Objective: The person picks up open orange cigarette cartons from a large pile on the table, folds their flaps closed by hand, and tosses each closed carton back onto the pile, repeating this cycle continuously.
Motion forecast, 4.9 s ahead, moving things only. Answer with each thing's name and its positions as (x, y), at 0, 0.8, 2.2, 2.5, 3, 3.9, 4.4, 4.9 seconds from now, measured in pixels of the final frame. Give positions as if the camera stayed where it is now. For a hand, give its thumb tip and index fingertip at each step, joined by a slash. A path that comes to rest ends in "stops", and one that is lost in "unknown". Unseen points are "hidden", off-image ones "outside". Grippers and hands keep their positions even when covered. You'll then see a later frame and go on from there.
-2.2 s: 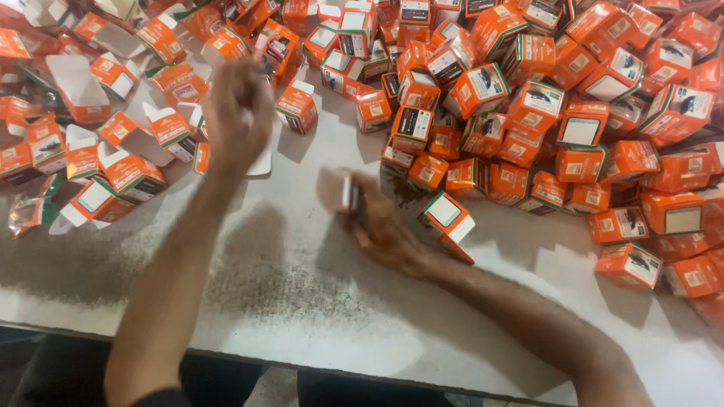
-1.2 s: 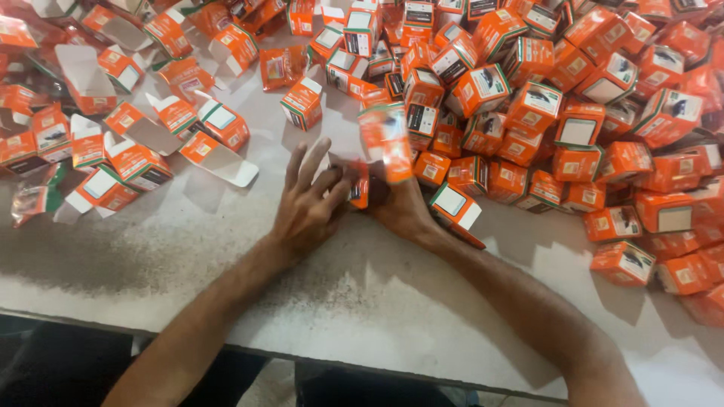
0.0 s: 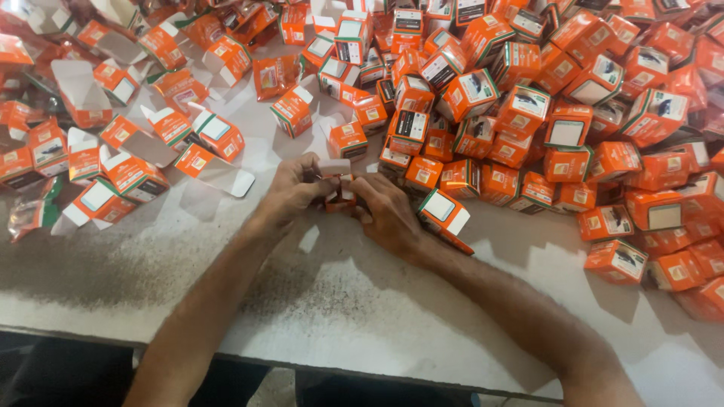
small orange carton: (338, 190) (353, 191) (480, 95) stops
small orange carton: (443, 215) (443, 215) (352, 205) (340, 205) (348, 203) (350, 196) (339, 204) (347, 193)
orange plastic packet: (275, 75) (275, 75) (275, 75) (286, 71) (255, 138) (343, 194) hidden hidden
left hand: (338, 181)/(336, 175) (335, 208)/(340, 198) (323, 161)/(319, 142) (287, 81)/(301, 38) (287, 147)/(252, 125) (339, 193)/(329, 166) (326, 194)/(335, 187) (352, 211)/(349, 179)
right hand: (352, 210)/(345, 184) (353, 209)/(362, 177) (336, 229)/(350, 186) (330, 229)/(349, 178) (347, 225)/(349, 187) (359, 221)/(355, 178) (363, 216)/(353, 196) (360, 211)/(358, 187)

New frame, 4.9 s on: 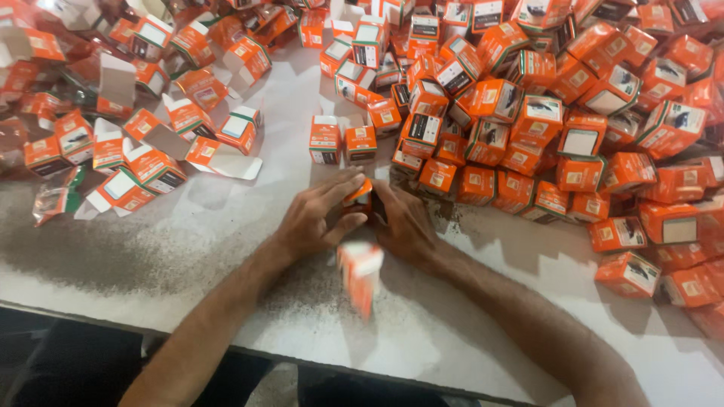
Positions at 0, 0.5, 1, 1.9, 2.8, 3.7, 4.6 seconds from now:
small orange carton: (325, 139) (325, 139) (325, 139) (355, 204) (360, 204) (350, 196) (366, 196)
orange plastic packet: (200, 88) (200, 88) (200, 88) (197, 98) (354, 204) hidden hidden
left hand: (363, 213)/(361, 181) (353, 209)/(359, 195) (348, 221)/(356, 206) (241, 95)/(230, 46) (357, 227)/(354, 186) (351, 191)/(349, 184) (355, 209)/(356, 192)
right hand: (369, 214)/(369, 189) (367, 214)/(379, 181) (368, 220)/(370, 181) (353, 219)/(355, 174) (365, 220)/(361, 184) (361, 222)/(360, 185) (365, 216)/(377, 184)

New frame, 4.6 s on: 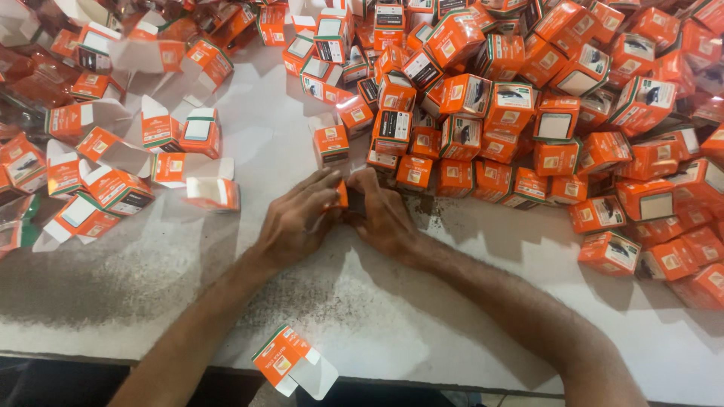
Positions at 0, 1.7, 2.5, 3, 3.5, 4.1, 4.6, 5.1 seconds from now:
small orange carton: (213, 191) (333, 215) (344, 223) (335, 215) (318, 208) (335, 214) (332, 210) (455, 53)
orange plastic packet: hidden (234, 28) (330, 213) (329, 213) hidden hidden hidden hidden
left hand: (334, 210)/(332, 193) (246, 30)/outside (317, 234)/(327, 211) (327, 212)/(325, 197) (326, 208)/(326, 198) (330, 236)/(331, 212) (331, 242)/(329, 220) (265, 142)/(273, 101)
right hand: (346, 215)/(355, 182) (338, 237)/(333, 190) (344, 229)/(330, 191) (336, 233)/(333, 187) (337, 230)/(328, 201) (341, 226)/(346, 192) (338, 228)/(345, 193) (359, 172)/(388, 120)

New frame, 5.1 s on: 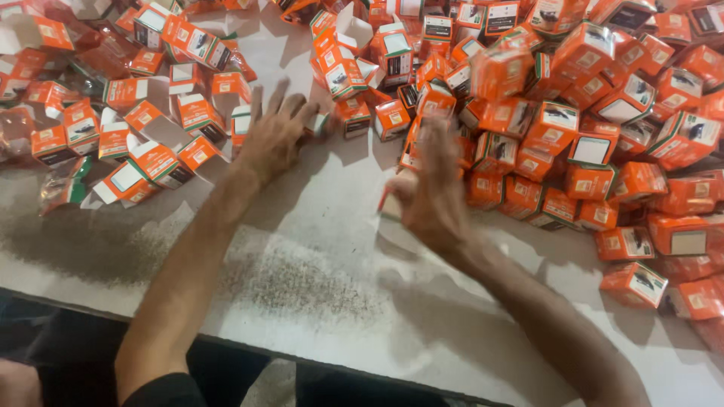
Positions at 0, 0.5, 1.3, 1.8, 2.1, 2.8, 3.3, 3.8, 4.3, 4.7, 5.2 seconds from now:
small orange carton: (501, 71) (471, 87) hidden hidden hidden hidden hidden hidden hidden hidden hidden
small orange carton: (316, 122) (359, 190) (375, 214) (362, 196) (354, 204) (350, 204) (358, 208) (341, 234) (416, 134) (420, 141) (420, 141)
small orange carton: hidden hidden (338, 147) (338, 147) (338, 147) (338, 147) (338, 147) (338, 147) (349, 139) (359, 180) (369, 200)
orange plastic packet: hidden hidden (363, 214) (353, 202) (349, 210) hidden hidden hidden hidden hidden hidden
left hand: (302, 136)/(315, 98) (272, 51)/(247, 24) (360, 238)/(350, 229) (361, 209)/(359, 198) (347, 205)/(337, 178) (345, 197)/(352, 185) (352, 221)/(352, 203) (320, 217)/(324, 198) (341, 160)/(330, 107) (349, 205)/(348, 170) (333, 3)/outside
right hand: (391, 175)/(429, 127) (351, 223)/(362, 172) (363, 232)/(357, 200) (358, 229)/(365, 197) (357, 228)/(365, 181) (363, 224)/(356, 197) (363, 223)/(373, 194) (348, 236)/(349, 209) (413, 150)/(429, 115) (376, 203)/(383, 175) (366, 232)/(373, 176)

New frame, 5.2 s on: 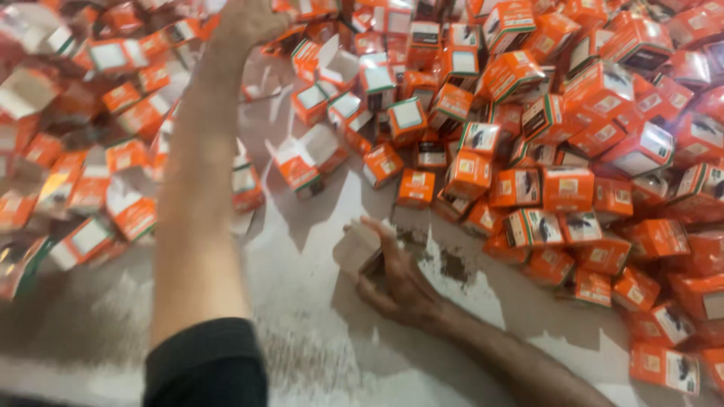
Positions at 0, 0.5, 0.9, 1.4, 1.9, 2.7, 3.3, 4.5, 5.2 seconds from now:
small orange carton: (362, 250) (359, 260) (348, 245) (352, 234) (348, 245) (353, 249) (342, 249) (346, 256) (380, 212)
orange plastic packet: hidden hidden hidden (261, 139) (285, 134) (357, 262) (337, 245) hidden hidden
small orange carton: (297, 170) (297, 170) (297, 170) (280, 215) (242, 244) stops
left hand: (318, 29)/(297, 17) (312, 70)/(302, 12) (293, 155)/(273, 77) (194, 207)/(206, 182) (287, 146)/(299, 122) (352, 267)/(351, 241) (341, 241)/(321, 215) (343, 269)/(348, 243) (340, 222)/(330, 189)
right hand: (360, 280)/(366, 221) (358, 290)/(357, 232) (357, 268)/(360, 218) (358, 252)/(363, 212) (356, 263)/(358, 221) (361, 279)/(360, 227) (355, 269)/(353, 224) (353, 263)/(363, 238) (385, 223)/(404, 183)

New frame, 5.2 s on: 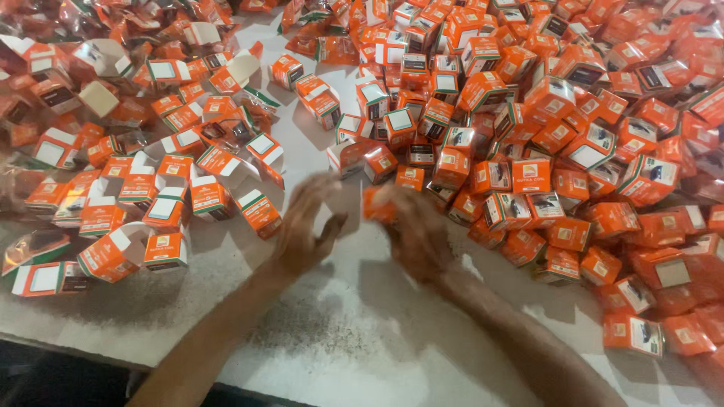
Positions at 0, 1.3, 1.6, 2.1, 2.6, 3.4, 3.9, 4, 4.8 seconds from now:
small orange carton: (346, 157) (364, 234) (379, 239) (371, 234) (363, 232) (349, 231) (348, 234) (348, 236) (362, 240)
orange plastic packet: hidden (267, 128) (362, 219) (359, 221) (354, 225) (347, 228) hidden hidden hidden
left hand: (345, 216)/(337, 186) (287, 146)/(256, 112) (362, 251)/(359, 231) (360, 232)/(356, 215) (355, 234)/(358, 213) (353, 234)/(348, 223) (349, 230)/(353, 226) (349, 232)/(354, 223) (347, 255)/(351, 243)
right hand: (384, 217)/(399, 180) (359, 254)/(363, 223) (369, 255)/(360, 224) (370, 257)/(370, 215) (366, 255)/(370, 205) (367, 254)/(358, 217) (368, 260)/(358, 232) (367, 260)/(360, 237) (363, 263)/(377, 224)

